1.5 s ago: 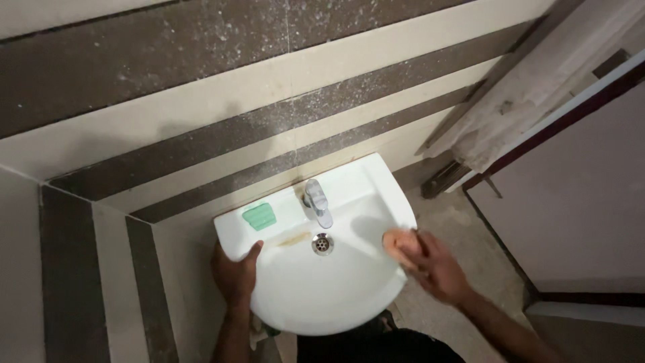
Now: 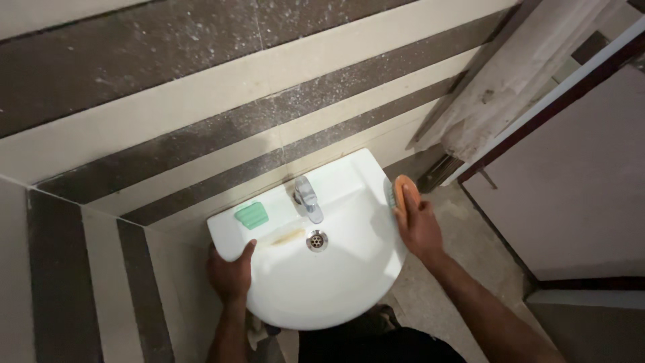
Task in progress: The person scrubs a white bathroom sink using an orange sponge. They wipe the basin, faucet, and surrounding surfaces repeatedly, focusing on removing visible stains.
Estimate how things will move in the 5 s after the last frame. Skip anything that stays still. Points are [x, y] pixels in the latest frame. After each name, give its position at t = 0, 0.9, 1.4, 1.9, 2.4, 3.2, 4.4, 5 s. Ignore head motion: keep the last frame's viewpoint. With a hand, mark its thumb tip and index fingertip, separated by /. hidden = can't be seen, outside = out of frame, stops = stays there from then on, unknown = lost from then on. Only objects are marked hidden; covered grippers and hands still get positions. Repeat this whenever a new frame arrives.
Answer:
orange scrub brush: [405, 199] [396, 222] [398, 217] [416, 232] [398, 222] [395, 180] [324, 187] [340, 181]
right hand: [395, 211]/[408, 185] [389, 241]/[390, 212] [389, 233]/[393, 207] [405, 252]/[416, 222] [391, 245]/[395, 215] [386, 192]/[393, 166] [325, 202]/[323, 173] [338, 204]/[334, 177]

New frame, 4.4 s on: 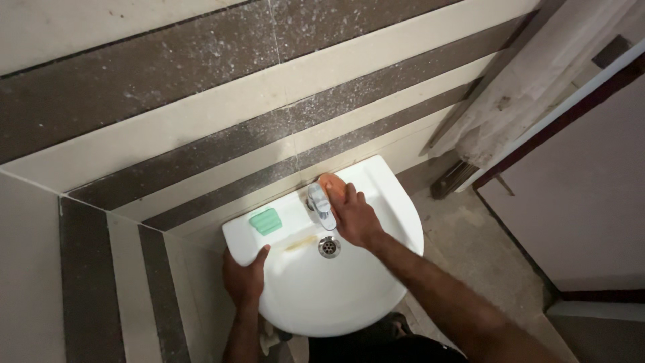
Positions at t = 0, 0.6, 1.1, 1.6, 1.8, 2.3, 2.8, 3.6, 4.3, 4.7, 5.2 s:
orange scrub brush: [335, 191] [351, 186] [353, 182] [343, 194] [359, 192] [354, 188] [342, 193] [349, 187] [353, 184] [357, 183] [349, 201]
right hand: [336, 206]/[333, 178] [348, 208]/[345, 182] [354, 206]/[353, 177] [344, 213]/[345, 184] [349, 216]/[353, 186] [348, 212]/[354, 183] [344, 212]/[345, 184] [347, 205]/[354, 178] [347, 206]/[351, 178] [352, 205]/[356, 176] [351, 221]/[352, 192]

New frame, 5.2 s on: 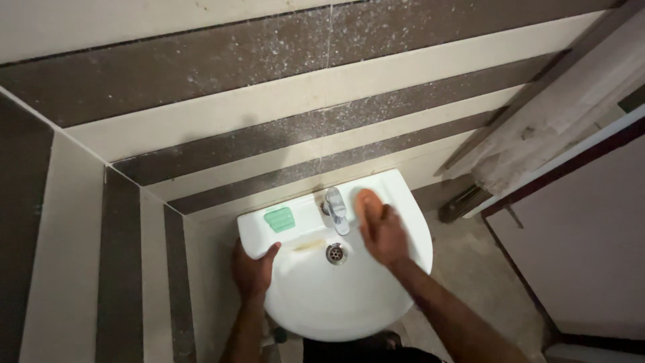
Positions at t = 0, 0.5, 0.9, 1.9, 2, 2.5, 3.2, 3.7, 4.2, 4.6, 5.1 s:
orange scrub brush: [368, 207] [357, 210] [354, 203] [353, 193] [351, 198] [357, 211] [393, 200] [374, 205] [370, 201] [403, 184] [385, 191]
right hand: [367, 227]/[372, 198] [358, 228]/[355, 200] [353, 217]/[353, 191] [356, 219]/[349, 192] [356, 218]/[349, 192] [355, 232]/[355, 204] [380, 223]/[384, 194] [362, 229]/[375, 200] [363, 218]/[373, 192] [396, 201]/[404, 177] [392, 204]/[385, 180]

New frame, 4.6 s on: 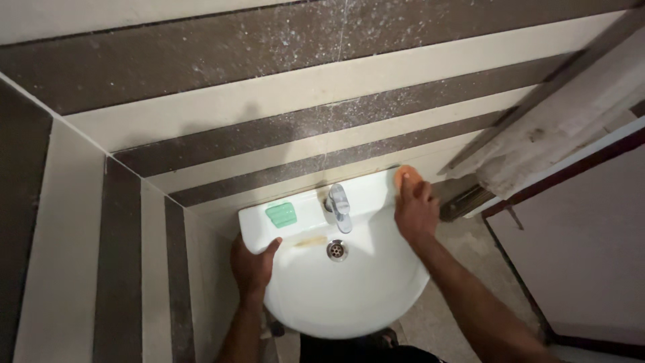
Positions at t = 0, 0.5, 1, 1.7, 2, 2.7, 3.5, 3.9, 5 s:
orange scrub brush: [407, 183] [388, 188] [392, 189] [397, 185] [413, 187] [410, 199] [421, 262] [428, 217] [408, 289]
right hand: [399, 199]/[408, 175] [395, 202]/[389, 178] [393, 204]/[388, 181] [401, 203]/[399, 179] [411, 207]/[413, 184] [410, 219]/[409, 198] [423, 282]/[418, 261] [423, 233]/[426, 211] [407, 310]/[407, 287]

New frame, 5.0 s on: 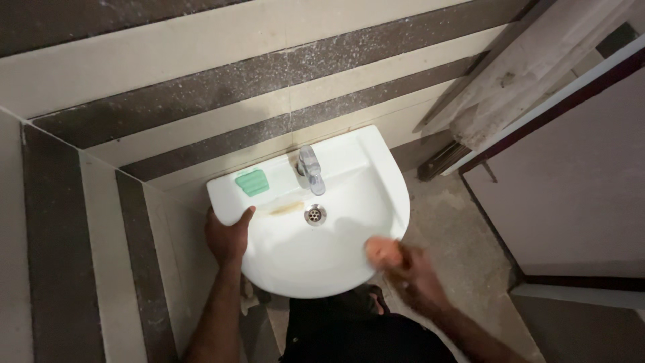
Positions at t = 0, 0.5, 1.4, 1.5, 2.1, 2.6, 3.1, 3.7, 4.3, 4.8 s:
orange scrub brush: [384, 253] [369, 267] [407, 212] [396, 231] [321, 289] [321, 295] [307, 290] [279, 275] [297, 245] [298, 229]
right hand: [384, 274]/[383, 251] [377, 287]/[367, 265] [404, 236]/[403, 215] [400, 253]/[394, 232] [337, 300]/[326, 278] [339, 303]/[329, 288] [323, 300]/[320, 273] [295, 294]/[277, 275] [305, 259]/[293, 245] [302, 242]/[302, 228]

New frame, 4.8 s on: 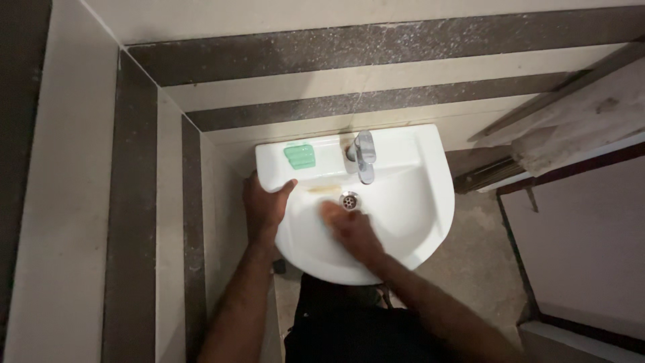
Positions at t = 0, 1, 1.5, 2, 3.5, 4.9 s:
orange scrub brush: [335, 214] [346, 200] [326, 205] [382, 202] [412, 190] [416, 190]
right hand: [335, 228]/[338, 214] [341, 223]/[342, 199] [327, 228]/[327, 208] [387, 217]/[372, 199] [418, 218]/[408, 193] [426, 210]/[411, 185]

